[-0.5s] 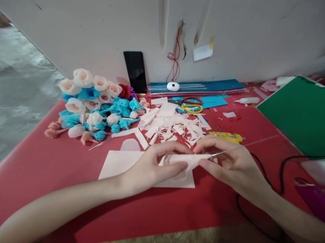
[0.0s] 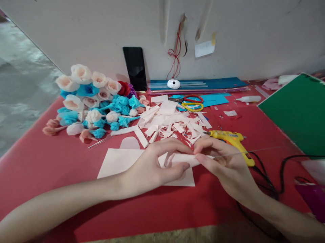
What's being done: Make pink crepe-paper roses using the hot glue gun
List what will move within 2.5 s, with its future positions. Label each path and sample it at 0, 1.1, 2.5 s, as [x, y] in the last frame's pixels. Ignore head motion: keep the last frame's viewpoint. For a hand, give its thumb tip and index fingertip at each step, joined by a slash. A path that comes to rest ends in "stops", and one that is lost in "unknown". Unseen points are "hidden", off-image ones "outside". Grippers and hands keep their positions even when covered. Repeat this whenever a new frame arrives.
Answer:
pink crepe-paper rose on a wire stem: [187, 160] [186, 156] [181, 149]
yellow hot glue gun: [234, 140] [234, 140] [231, 132]
left hand: [186, 164]/[194, 158] [185, 155]/[188, 150] [180, 149]/[182, 148]

